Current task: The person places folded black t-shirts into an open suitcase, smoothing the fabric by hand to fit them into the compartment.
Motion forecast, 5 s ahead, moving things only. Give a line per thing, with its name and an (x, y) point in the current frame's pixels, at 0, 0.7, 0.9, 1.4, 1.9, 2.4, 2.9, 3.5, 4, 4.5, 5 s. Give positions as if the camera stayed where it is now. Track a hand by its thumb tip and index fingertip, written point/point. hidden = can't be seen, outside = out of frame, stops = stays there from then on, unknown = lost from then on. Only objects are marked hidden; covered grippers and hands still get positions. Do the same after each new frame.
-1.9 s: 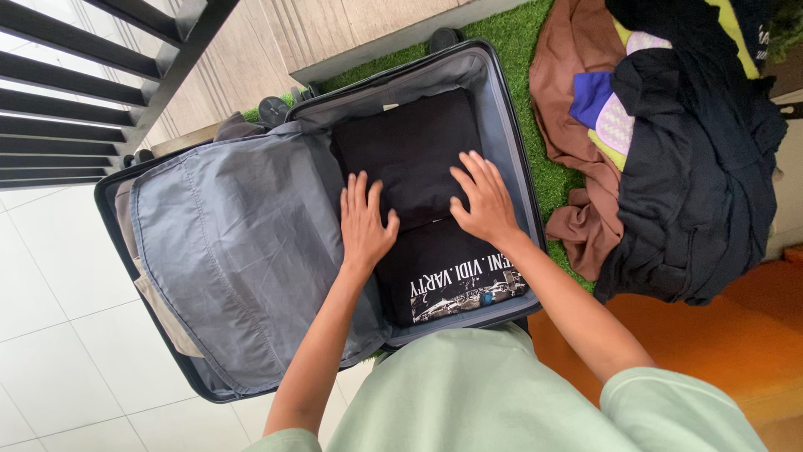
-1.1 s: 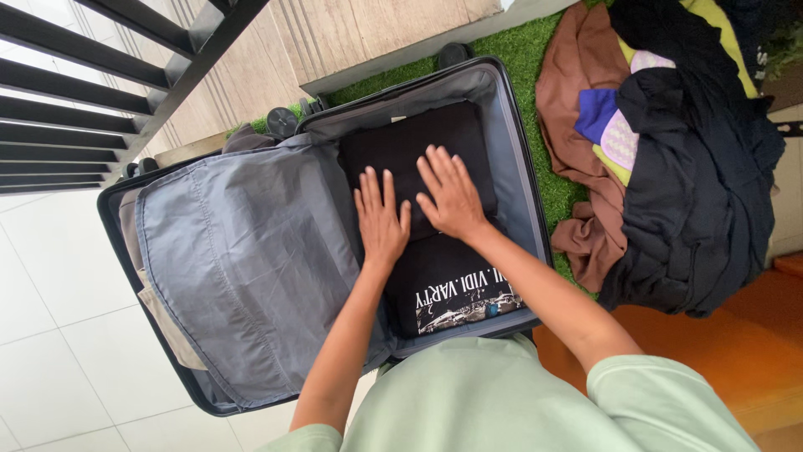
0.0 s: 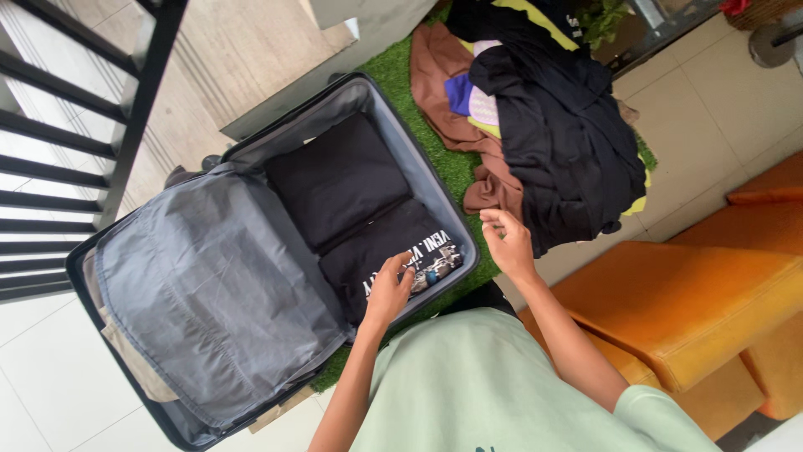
black t-shirt with Cappucino print: (565, 169) (565, 169) (565, 169) (586, 149) (551, 148) (551, 167) (533, 181) (555, 189) (536, 198) (500, 215) (454, 266)
left hand: (412, 268)/(409, 253) (497, 216)/(493, 206) (513, 212)/(507, 199) (520, 188)/(514, 187) (503, 190)/(501, 157) (497, 189)/(501, 200) (478, 192)/(484, 170) (526, 201)/(522, 199) (502, 205)/(498, 209) (456, 234)/(454, 202) (430, 282)/(430, 257)
right hand: (485, 225)/(483, 211) (592, 157)/(609, 137) (591, 138)/(610, 119) (590, 146)/(589, 142) (552, 181)/(541, 177) (564, 198)/(551, 195) (549, 234)/(545, 224) (566, 193)/(544, 181) (526, 225)/(532, 172) (489, 237)/(473, 231) (473, 264)/(456, 264)

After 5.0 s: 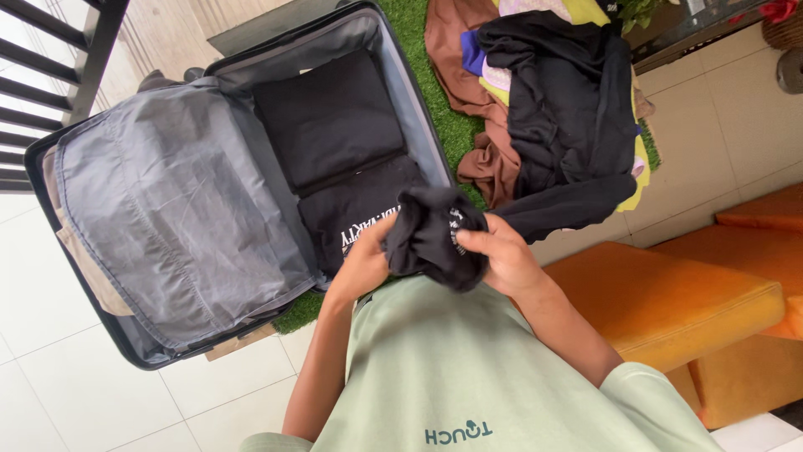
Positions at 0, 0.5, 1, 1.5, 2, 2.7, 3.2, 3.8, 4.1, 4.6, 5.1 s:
black t-shirt with Cappucino print: (442, 236) (352, 277) (343, 257) (380, 233) (369, 261) (386, 243) (380, 204) (372, 148) (380, 154) (387, 161) (382, 163)
left hand: (416, 246)/(421, 221) (298, 291)/(279, 289) (237, 260)/(229, 259) (355, 271)/(310, 203) (340, 263)/(336, 261) (334, 255)/(327, 246) (193, 219)/(187, 213) (240, 87)/(202, 68) (336, 196)/(324, 184) (395, 225)/(395, 219) (385, 226)/(395, 219)
right hand: (463, 234)/(445, 232) (402, 284)/(388, 242) (428, 220)/(419, 209) (432, 225)/(418, 212) (400, 275)/(404, 260) (436, 216)/(429, 213) (568, 86)/(568, 118) (445, 21)/(457, 4) (462, 140)/(473, 117) (467, 226)/(480, 226) (466, 221)/(459, 224)

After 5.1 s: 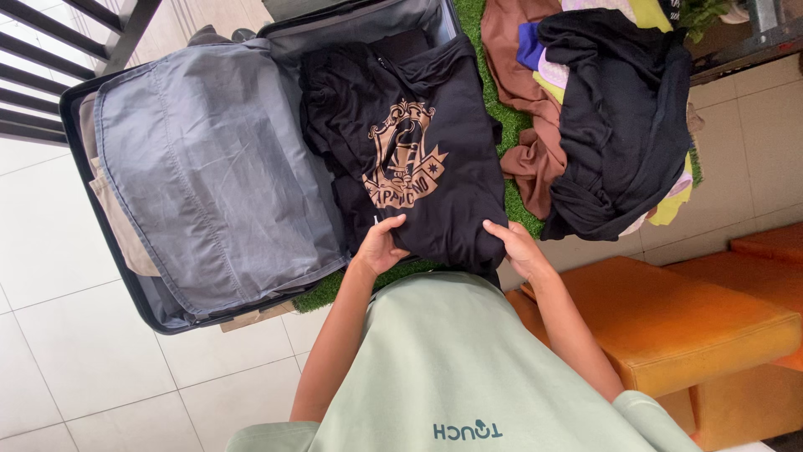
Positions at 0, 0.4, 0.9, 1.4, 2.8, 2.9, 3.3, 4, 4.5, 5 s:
black t-shirt with Cappucino print: (408, 153) (406, 157) (401, 171) (402, 165) (400, 153) (396, 145) (354, 122) (369, 126) (384, 125) (394, 143)
left hand: (404, 217)/(414, 211) (378, 235)/(390, 216) (338, 281)/(336, 263) (348, 263)/(336, 251) (287, 89)/(281, 87) (253, 84)/(252, 90) (126, 110)/(125, 111) (227, 101)/(188, 86) (338, 177)/(325, 148) (375, 203)/(358, 171)
right hand: (487, 222)/(478, 224) (499, 213)/(488, 210) (506, 230)/(498, 229) (495, 215)/(510, 195) (421, 80)/(421, 69) (419, 62)/(416, 50) outside (396, 35)/(393, 11) (498, 174)/(504, 161) (484, 179)/(500, 152)

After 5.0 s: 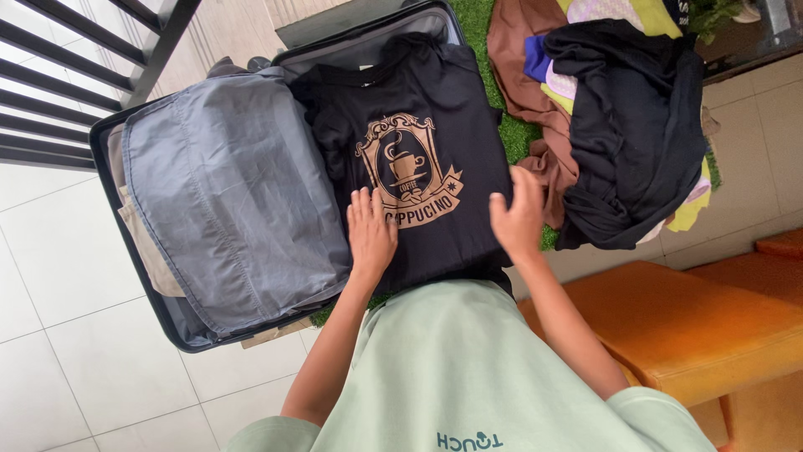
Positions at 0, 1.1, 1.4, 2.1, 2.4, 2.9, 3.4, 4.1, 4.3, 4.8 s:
black t-shirt with Cappucino print: (408, 163) (406, 165) (406, 165) (406, 165) (406, 165) (406, 165) (399, 156) (370, 162) (364, 164) (387, 154)
left hand: (391, 220)/(374, 190) (396, 249)/(377, 223) (403, 256)/(385, 228) (397, 268)/(384, 248) (395, 266)/(384, 248) (367, 172)/(335, 135) (315, 112)/(305, 110) (134, 136)/(121, 147) (120, 143)/(105, 153) (250, 101)/(218, 53)
right hand: (498, 196)/(514, 169) (425, 250)/(425, 224) (448, 232)/(453, 208) (468, 235)/(470, 227) (469, 236)/(470, 227) (466, 232)/(466, 222) (463, 227)/(461, 216) (456, 221)/(452, 211) (454, 219)/(450, 208) (449, 204)/(445, 196)

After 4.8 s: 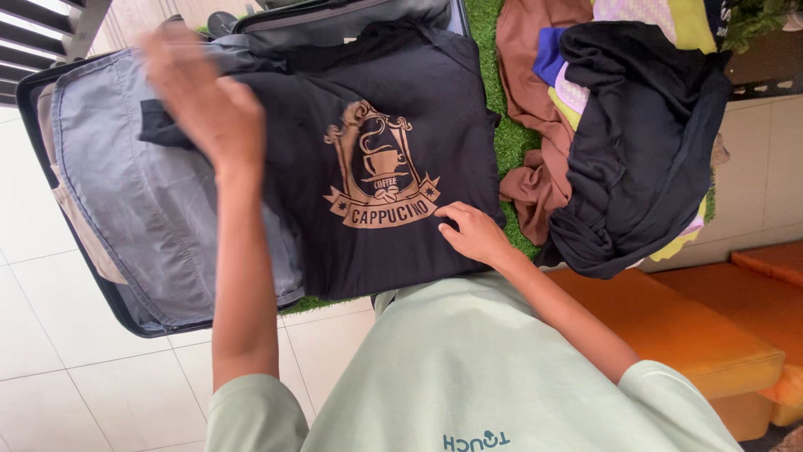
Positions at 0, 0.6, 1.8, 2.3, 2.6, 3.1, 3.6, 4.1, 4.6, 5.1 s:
black t-shirt with Cappucino print: (379, 163) (392, 164) (380, 221) (395, 265) (396, 301) (453, 333) (471, 273) (400, 156) (397, 147) (401, 168)
left hand: (220, 95)/(178, 38) (329, 117)/(317, 87) (392, 205)/(397, 194) (421, 368)/(441, 355) outside outside (298, 276)/(308, 269) (318, 134)/(268, 102) (383, 256)/(379, 248) (385, 255)/(388, 250)
right hand: (442, 227)/(439, 215) (510, 144)/(506, 146) (399, 280)/(392, 280) (428, 215)/(410, 229) (421, 233)/(397, 248) (611, 291)/(596, 257) (763, 241)/(762, 228) (443, 103)/(441, 93) (429, 247)/(439, 233) (385, 315)/(383, 310)

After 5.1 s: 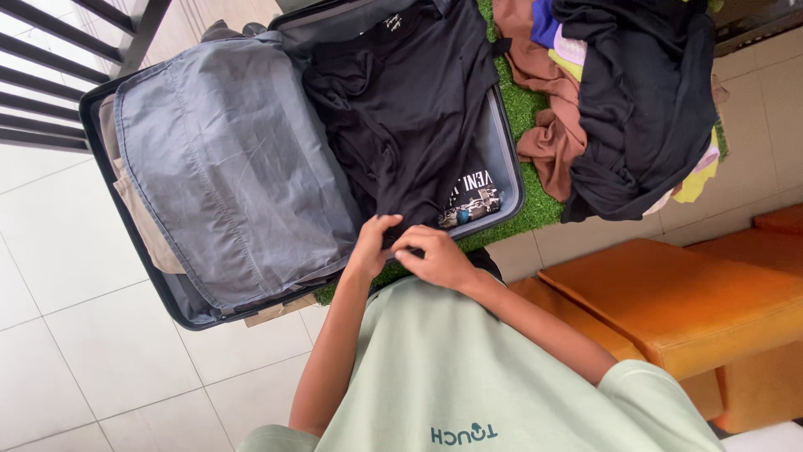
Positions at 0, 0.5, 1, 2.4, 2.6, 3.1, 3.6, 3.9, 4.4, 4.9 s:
black t-shirt with Cappucino print: (399, 119) (396, 136) (411, 135) (406, 153) (413, 144) (415, 127) (418, 143) (408, 138) (373, 123) (394, 126)
left hand: (394, 214)/(397, 214) (381, 218)/(389, 209) (348, 214)/(363, 207) (347, 283)/(350, 283) (366, 281)/(359, 282) (333, 146)/(311, 143) (340, 106)/(305, 91) (290, 78)/(282, 80) (135, 104)/(141, 92) (154, 91)/(128, 110)
right hand: (400, 255)/(398, 251) (441, 192)/(417, 196) (511, 204)/(482, 192) (523, 205)/(515, 204) (532, 197)/(536, 176) (478, 187)/(476, 173) (472, 189)/(473, 180) (472, 187)/(471, 181) stops

